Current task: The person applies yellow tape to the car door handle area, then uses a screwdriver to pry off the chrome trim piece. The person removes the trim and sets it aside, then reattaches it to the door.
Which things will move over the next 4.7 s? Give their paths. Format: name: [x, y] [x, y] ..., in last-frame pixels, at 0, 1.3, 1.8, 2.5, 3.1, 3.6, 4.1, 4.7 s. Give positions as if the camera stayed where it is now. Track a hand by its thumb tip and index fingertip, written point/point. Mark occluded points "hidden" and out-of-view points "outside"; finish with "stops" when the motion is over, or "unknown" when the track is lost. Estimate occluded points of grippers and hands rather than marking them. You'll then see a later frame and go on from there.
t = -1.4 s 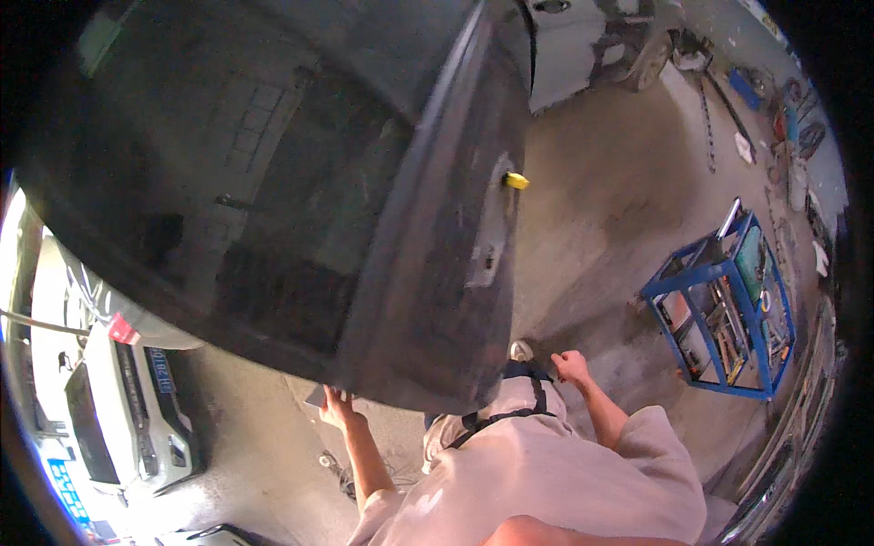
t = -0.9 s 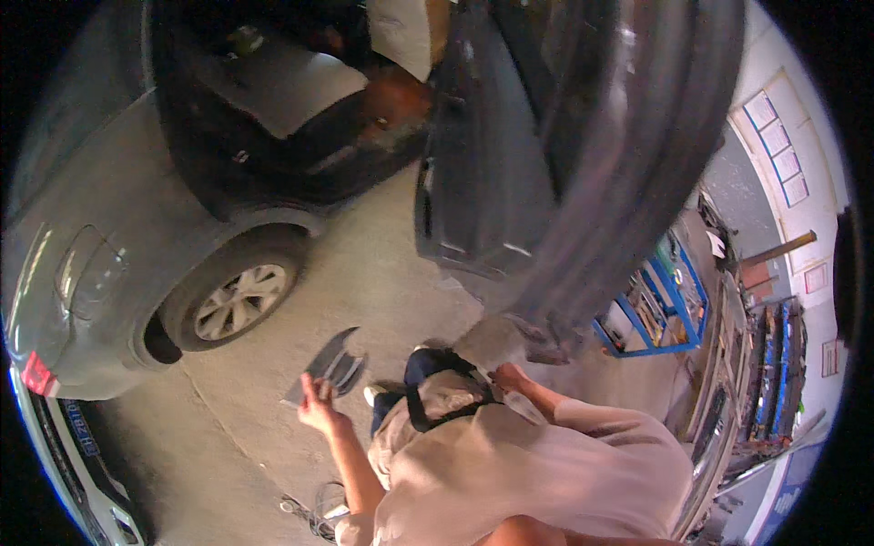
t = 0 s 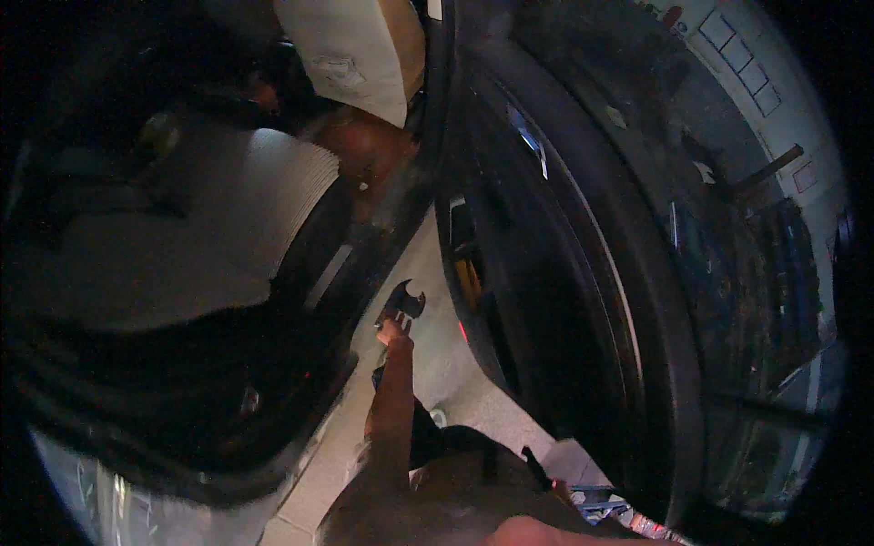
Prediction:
blue-handled pry screwdriver: hidden hidden hidden [710, 278] [710, 278] [695, 274] [696, 300] [692, 369]
left hand: [385, 311]/[385, 308] [508, 461]/[500, 466] [595, 527]/[586, 531] [617, 420]/[609, 424] [616, 356]/[609, 358] [610, 401]/[604, 404] [696, 398]/[684, 392] [699, 529]/[719, 495]
right hand: [541, 463]/[544, 473] [514, 507]/[518, 500] [554, 540]/[543, 526] [661, 444]/[656, 444] [705, 311]/[705, 313] [687, 278]/[691, 278] [701, 260]/[696, 259] [681, 370]/[673, 371]

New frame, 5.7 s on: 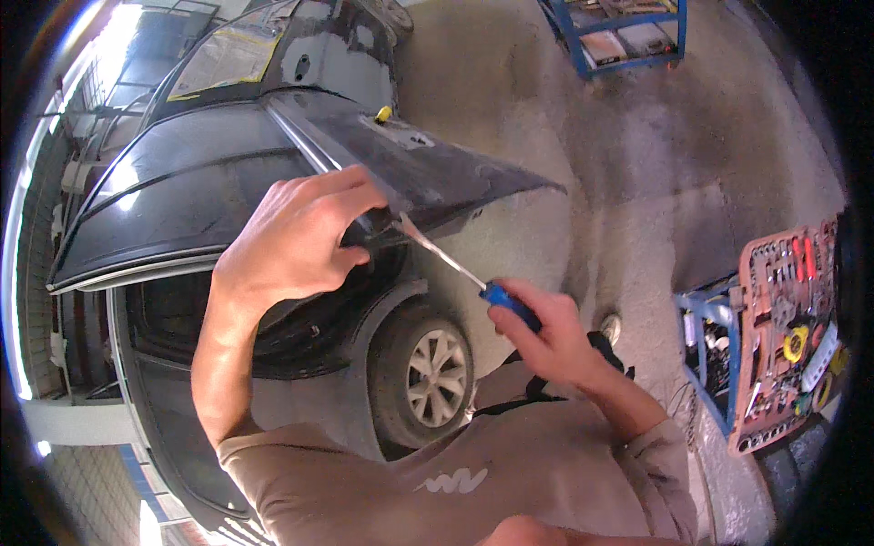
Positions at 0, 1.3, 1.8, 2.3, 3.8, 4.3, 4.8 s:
blue-handled pry screwdriver: [478, 284] [476, 298] [449, 301] [444, 296] [395, 89] [499, 54] outside
left hand: [357, 253]/[372, 211] [350, 219]/[377, 209] [346, 247]/[378, 212] [344, 254]/[376, 218] [385, 261]/[392, 239] [364, 219]/[346, 204] [393, 250]/[356, 289]
right hand: [491, 318]/[493, 291] [486, 327]/[494, 295] [454, 333]/[460, 319] [454, 325]/[446, 318] [426, 128]/[426, 125] [515, 58]/[519, 63] outside

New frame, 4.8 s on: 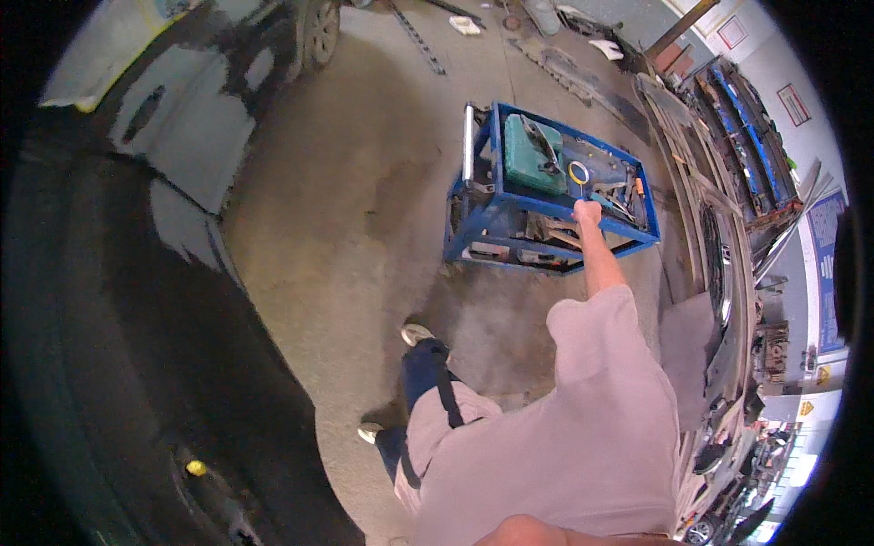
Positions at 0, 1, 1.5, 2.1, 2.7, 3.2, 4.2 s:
long window trim strip: [149, 545] outside outside outside outside outside outside
right hand: [577, 203]/[578, 208] outside outside outside outside outside outside

